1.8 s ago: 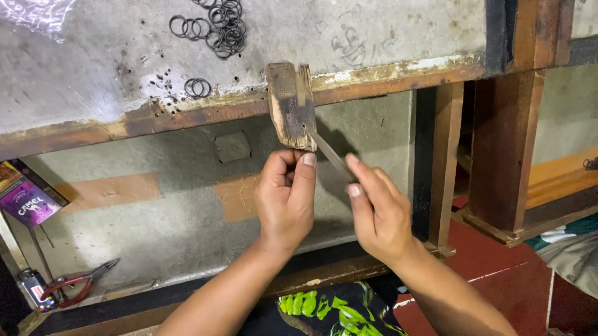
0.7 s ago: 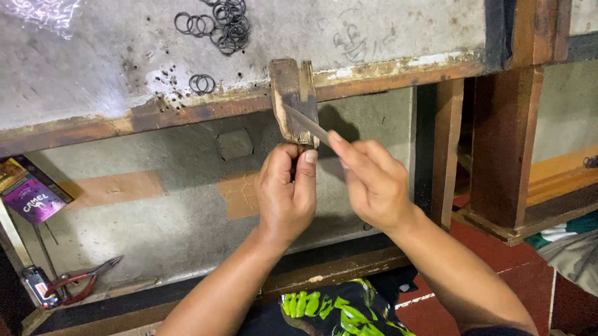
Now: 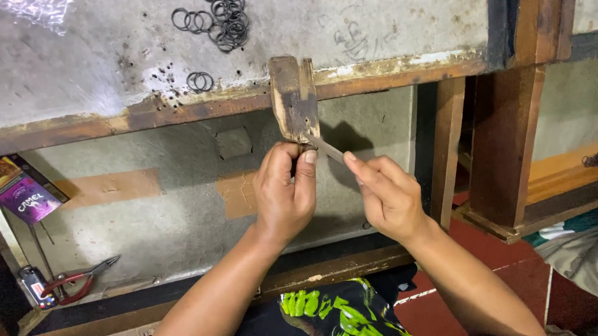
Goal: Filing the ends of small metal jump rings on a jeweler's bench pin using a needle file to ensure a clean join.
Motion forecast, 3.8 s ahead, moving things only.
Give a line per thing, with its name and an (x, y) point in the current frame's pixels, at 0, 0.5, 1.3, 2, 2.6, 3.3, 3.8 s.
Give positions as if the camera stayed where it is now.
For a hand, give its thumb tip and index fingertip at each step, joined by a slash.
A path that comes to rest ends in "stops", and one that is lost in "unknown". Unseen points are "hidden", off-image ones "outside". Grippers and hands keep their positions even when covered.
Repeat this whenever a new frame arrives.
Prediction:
flat metal file: (331, 152) (321, 148) (303, 115) (409, 216) (424, 243) (330, 121) (331, 107)
small dark metal jump ring: (306, 147) (306, 148) (307, 147) (362, 230) (369, 247) (315, 165) (313, 152)
left hand: (305, 151)/(307, 162) (306, 151)/(306, 163) (305, 152)/(305, 161) (364, 235)/(366, 238) (366, 248)/(369, 243) (311, 171)/(318, 176) (311, 155)/(314, 162)
right hand: (365, 173)/(346, 157) (362, 170)/(340, 156) (345, 149)/(325, 130) (367, 242)/(377, 230) (371, 253)/(383, 241) (327, 164)/(320, 162) (325, 150)/(318, 149)

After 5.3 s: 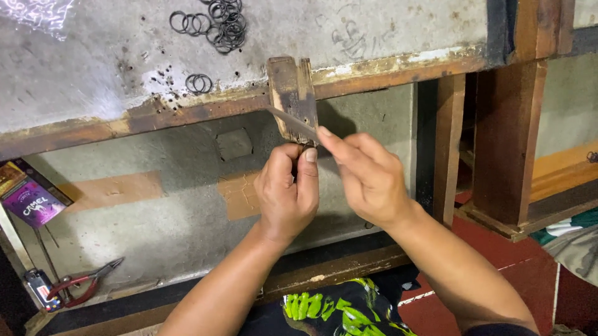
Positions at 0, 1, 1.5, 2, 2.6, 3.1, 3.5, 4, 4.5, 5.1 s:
flat metal file: (298, 124) (303, 116) (389, 196) (417, 228) (408, 242) (407, 244) (404, 249) (387, 222) (346, 165) (342, 164)
small dark metal jump ring: (307, 146) (307, 146) (365, 232) (370, 239) (372, 232) (370, 233) (369, 232) (359, 223) (318, 156) (313, 151)
left hand: (304, 152)/(306, 156) (304, 152)/(307, 157) (364, 237)/(356, 247) (364, 238)/(364, 247) (363, 228)/(369, 224) (358, 228)/(369, 222) (362, 228)/(367, 218) (354, 215)/(359, 212) (319, 156)/(314, 162) (311, 150)/(304, 163)
right hand: (343, 153)/(321, 133) (344, 150)/(328, 129) (375, 226)/(357, 206) (381, 235)/(370, 229) (385, 232)/(382, 221) (378, 240)/(382, 231) (366, 248)/(378, 236) (353, 236)/(372, 219) (366, 205)/(364, 174) (368, 204)/(363, 181)

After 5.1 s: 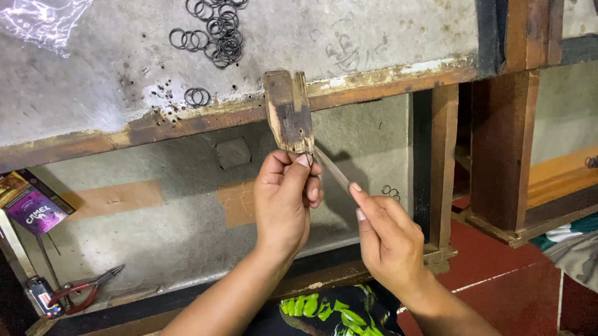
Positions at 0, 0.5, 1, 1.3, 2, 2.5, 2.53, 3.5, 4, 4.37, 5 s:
flat metal file: (335, 172) (318, 140) (301, 136) (321, 159) (293, 136) (293, 134) (297, 131) (384, 215) (419, 335) (431, 321) (407, 286)
small dark metal jump ring: (307, 159) (307, 157) (307, 158) (306, 159) (306, 159) (305, 158) (306, 158) (344, 247) outside outside (357, 332)
left hand: (305, 158)/(298, 171) (306, 158)/(302, 161) (307, 157)/(301, 162) (306, 157)/(300, 162) (308, 157)/(300, 157) (307, 157)/(301, 157) (307, 157)/(301, 157) (335, 251)/(333, 243) outside outside outside/(345, 330)
right hand: (362, 211)/(356, 188) (359, 183)/(341, 157) (346, 173)/(324, 155) (357, 192)/(340, 174) (339, 165)/(317, 149) (338, 166)/(318, 151) (342, 169)/(321, 152) (349, 259)/(354, 242) outside/(367, 333) outside (372, 320)/(356, 312)

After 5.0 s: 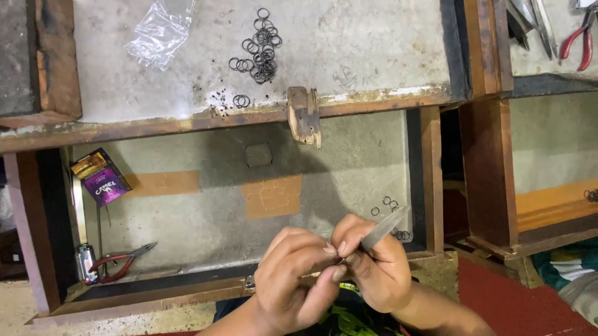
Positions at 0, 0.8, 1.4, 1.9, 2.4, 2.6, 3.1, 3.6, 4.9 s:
flat metal file: (381, 230) (372, 213) (381, 205) (402, 211) (411, 232) (401, 236) (397, 227) (395, 223) (404, 229)
small dark metal jump ring: (340, 260) (341, 245) (347, 248) (344, 248) (341, 251) (338, 256) (341, 252) stops
left hand: (338, 268)/(331, 254) (344, 256)/(332, 246) (353, 264)/(335, 250) (340, 257)/(335, 245) (333, 250)/(336, 240) (330, 253)/(335, 242) (335, 252)/(335, 242) (337, 257)/(335, 247) (332, 250)/(338, 242)
right hand: (353, 253)/(342, 254) (349, 235)/(337, 236) (350, 239)/(341, 241) (356, 243)/(349, 243) (351, 265)/(354, 256) (341, 270)/(351, 260) (353, 261)/(349, 254) (353, 247)/(343, 250) (350, 259)/(352, 253)

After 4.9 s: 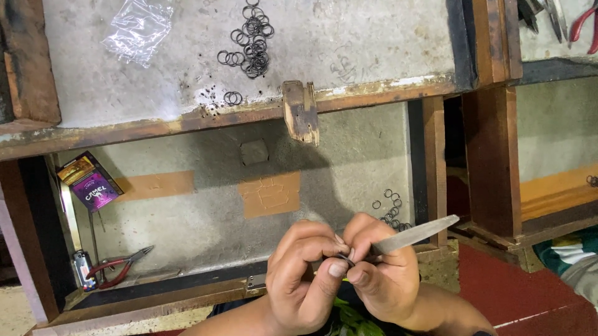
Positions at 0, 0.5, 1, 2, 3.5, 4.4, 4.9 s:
flat metal file: (411, 236) (392, 229) (377, 227) (375, 195) (307, 144) (322, 138) (312, 140)
small dark metal jump ring: (346, 259) (347, 263) (354, 268) (338, 218) (317, 152) stops
left hand: (336, 262)/(341, 251) (342, 272)/(341, 258) (353, 284)/(347, 269) (330, 221)/(335, 217) (312, 150)/(313, 156) stops
right hand: (354, 270)/(356, 260) (355, 259)/(345, 252) (354, 263)/(345, 265) (347, 221)/(346, 218) (332, 144)/(324, 149) (342, 138)/(335, 147) (335, 138)/(327, 145)

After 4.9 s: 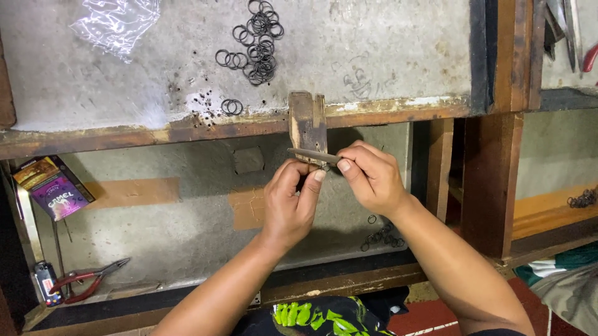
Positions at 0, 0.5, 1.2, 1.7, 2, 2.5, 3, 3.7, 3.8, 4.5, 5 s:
flat metal file: (318, 156) (320, 156) (311, 161) (347, 157) (310, 161) (345, 161) (338, 163) (318, 161) (314, 162) (326, 161) (362, 159)
right hand: (343, 156)/(333, 162) (346, 157)/(335, 163) (340, 157)/(331, 163) (370, 162)/(362, 168) (342, 161)/(334, 165) (368, 166)/(359, 170) (359, 167)/(352, 170) (346, 162)/(339, 165) (342, 160)/(334, 163) (352, 163)/(345, 166) (378, 166)/(369, 168)

